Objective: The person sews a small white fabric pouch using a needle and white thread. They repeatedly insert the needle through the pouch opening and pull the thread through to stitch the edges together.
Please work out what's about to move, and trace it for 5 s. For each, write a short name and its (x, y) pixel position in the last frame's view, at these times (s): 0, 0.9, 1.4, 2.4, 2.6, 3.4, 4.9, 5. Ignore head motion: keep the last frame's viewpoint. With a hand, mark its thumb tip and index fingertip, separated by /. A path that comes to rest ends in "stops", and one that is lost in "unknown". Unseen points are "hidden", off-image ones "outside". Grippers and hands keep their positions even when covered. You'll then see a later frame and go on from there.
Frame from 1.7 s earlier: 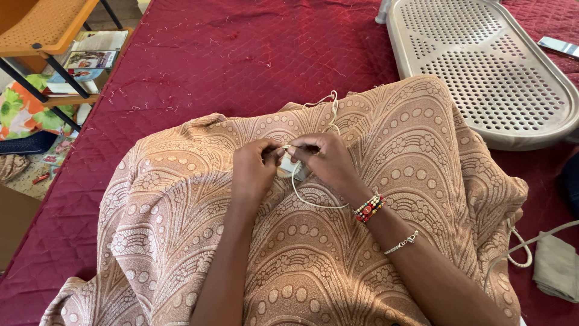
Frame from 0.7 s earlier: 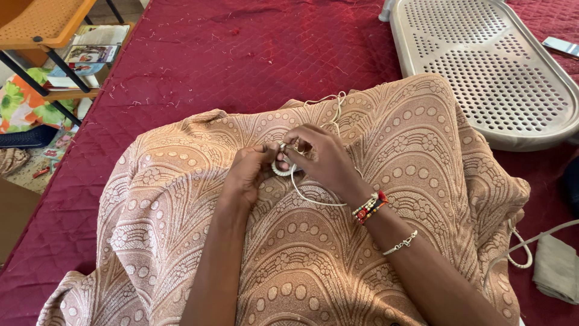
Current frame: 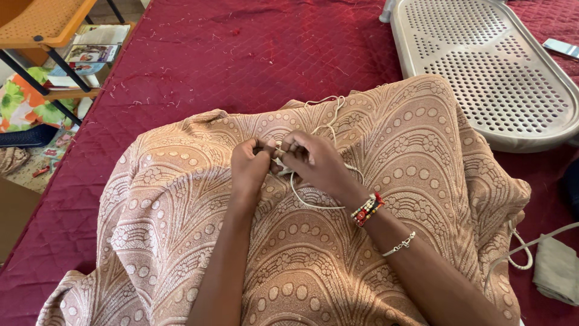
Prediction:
white charger with cord: (284, 163) (293, 162) (300, 161) (293, 163) (292, 163) (293, 161) (281, 163) (282, 163)
left hand: (272, 144)/(275, 151) (281, 148)/(283, 150) (300, 147)/(294, 157) (278, 141)/(282, 159) (275, 138)/(283, 157) (278, 138)/(277, 155) (260, 136)/(266, 149) (262, 137)/(265, 152)
right hand: (283, 157)/(285, 156) (295, 139)/(292, 145) (308, 127)/(304, 137) (297, 146)/(296, 142) (298, 148)/(297, 153) (316, 124)/(307, 134) (386, 92)/(369, 76) (379, 94)/(369, 76)

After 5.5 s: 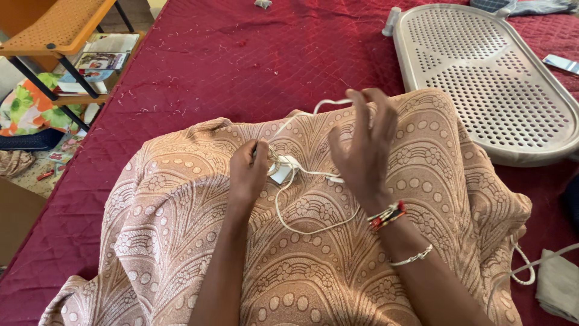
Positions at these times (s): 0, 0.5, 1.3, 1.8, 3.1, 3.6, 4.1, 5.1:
white charger with cord: (283, 169) (281, 170) (283, 169) (281, 171) (282, 170) (285, 168) (288, 170) (296, 176)
left hand: (264, 145)/(266, 161) (264, 145)/(268, 161) (262, 146)/(265, 161) (266, 147)/(268, 161) (269, 148)/(274, 162) (263, 146)/(266, 163) (276, 149)/(280, 164) (281, 147)/(285, 163)
right hand: (338, 124)/(351, 92) (295, 169)/(293, 165) (343, 125)/(341, 114) (279, 179)/(289, 174) (290, 163)/(287, 150) (352, 124)/(354, 112) (315, 150)/(311, 137) (298, 153)/(295, 146)

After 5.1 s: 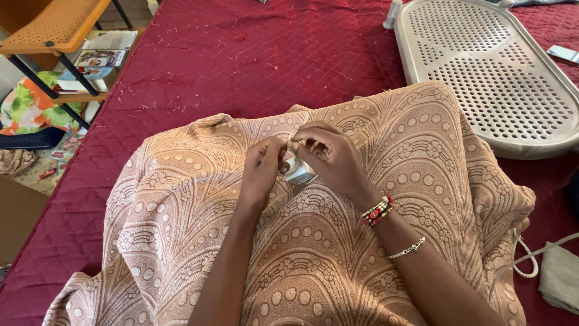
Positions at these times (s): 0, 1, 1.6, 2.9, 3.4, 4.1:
left hand: (280, 141)/(284, 157) (285, 152)/(287, 145) (285, 157)/(287, 158) (282, 150)/(284, 154) (282, 146)/(287, 150) (306, 159)/(305, 167)
right hand: (297, 147)/(294, 139) (297, 153)/(293, 148) (297, 155)/(294, 151) (294, 159)/(292, 149) (294, 158)/(289, 154) (307, 145)/(304, 142)

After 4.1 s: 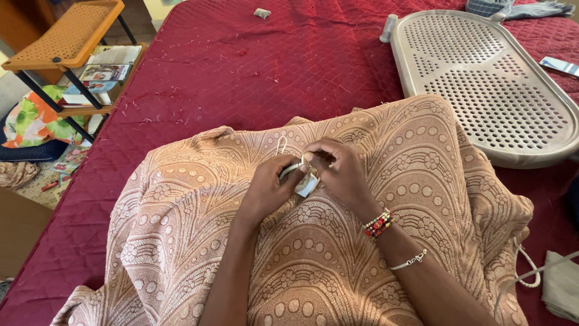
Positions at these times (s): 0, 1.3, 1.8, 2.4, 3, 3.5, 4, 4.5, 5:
white charger with cord: (305, 182) (303, 186) (295, 184) (298, 184) (291, 179) (290, 180) (289, 178) (289, 177) (284, 176)
left hand: (304, 171)/(303, 178) (302, 168)/(308, 178) (287, 161)/(294, 174) (286, 159)/(293, 171) (275, 153)/(280, 165) (279, 154)/(281, 164) (281, 153)/(282, 161) (277, 154)/(278, 162) (269, 150)/(272, 160)
right hand: (305, 158)/(302, 155) (304, 160)/(298, 156) (296, 168)/(292, 168) (295, 169)/(296, 167) (297, 166)/(298, 159) (296, 169)/(296, 172) (291, 177)/(295, 180) (299, 168)/(299, 174) (320, 137)/(321, 152)

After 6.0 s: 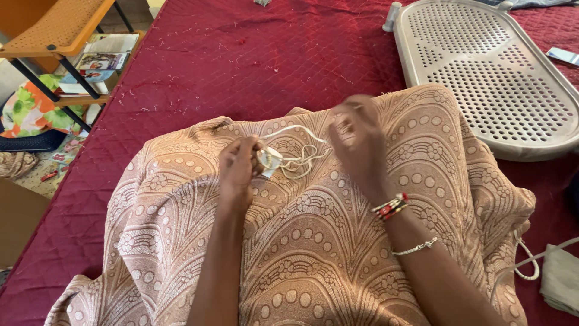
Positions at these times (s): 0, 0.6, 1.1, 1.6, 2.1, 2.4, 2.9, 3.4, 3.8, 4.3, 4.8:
white charger with cord: (271, 161) (274, 165) (279, 166) (270, 161) (275, 166) (275, 166) (269, 164) (274, 168) (272, 167) (272, 164) (287, 170)
left hand: (253, 139)/(256, 151) (270, 144)/(273, 153) (275, 147)/(277, 157) (250, 140)/(254, 154) (262, 143)/(266, 156) (257, 144)/(260, 155) (252, 144)/(255, 155) (261, 144)/(265, 155) (252, 146)/(256, 156) (257, 147)/(263, 156) (276, 146)/(278, 158)
right hand: (325, 121)/(330, 110) (275, 173)/(280, 173) (280, 170)/(282, 175) (416, 92)/(414, 104) (278, 174)/(282, 174) (316, 132)/(310, 136) (361, 110)/(369, 97) (282, 174)/(290, 173) (331, 121)/(328, 127) (342, 129)/(334, 108) (287, 164)/(284, 165)

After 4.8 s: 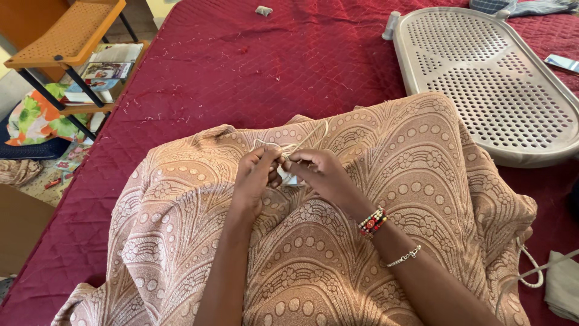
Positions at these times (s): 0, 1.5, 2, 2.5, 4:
white charger with cord: (288, 174) (292, 181) (298, 181) (299, 177) (289, 174)
left hand: (277, 150)/(279, 162) (284, 164)/(287, 169) (290, 162)/(294, 164) (288, 175)/(286, 168) (277, 167)/(280, 166)
right hand: (288, 168)/(285, 169) (292, 171)/(290, 173) (298, 167)/(295, 173) (300, 168)/(296, 166) (290, 167)/(294, 164)

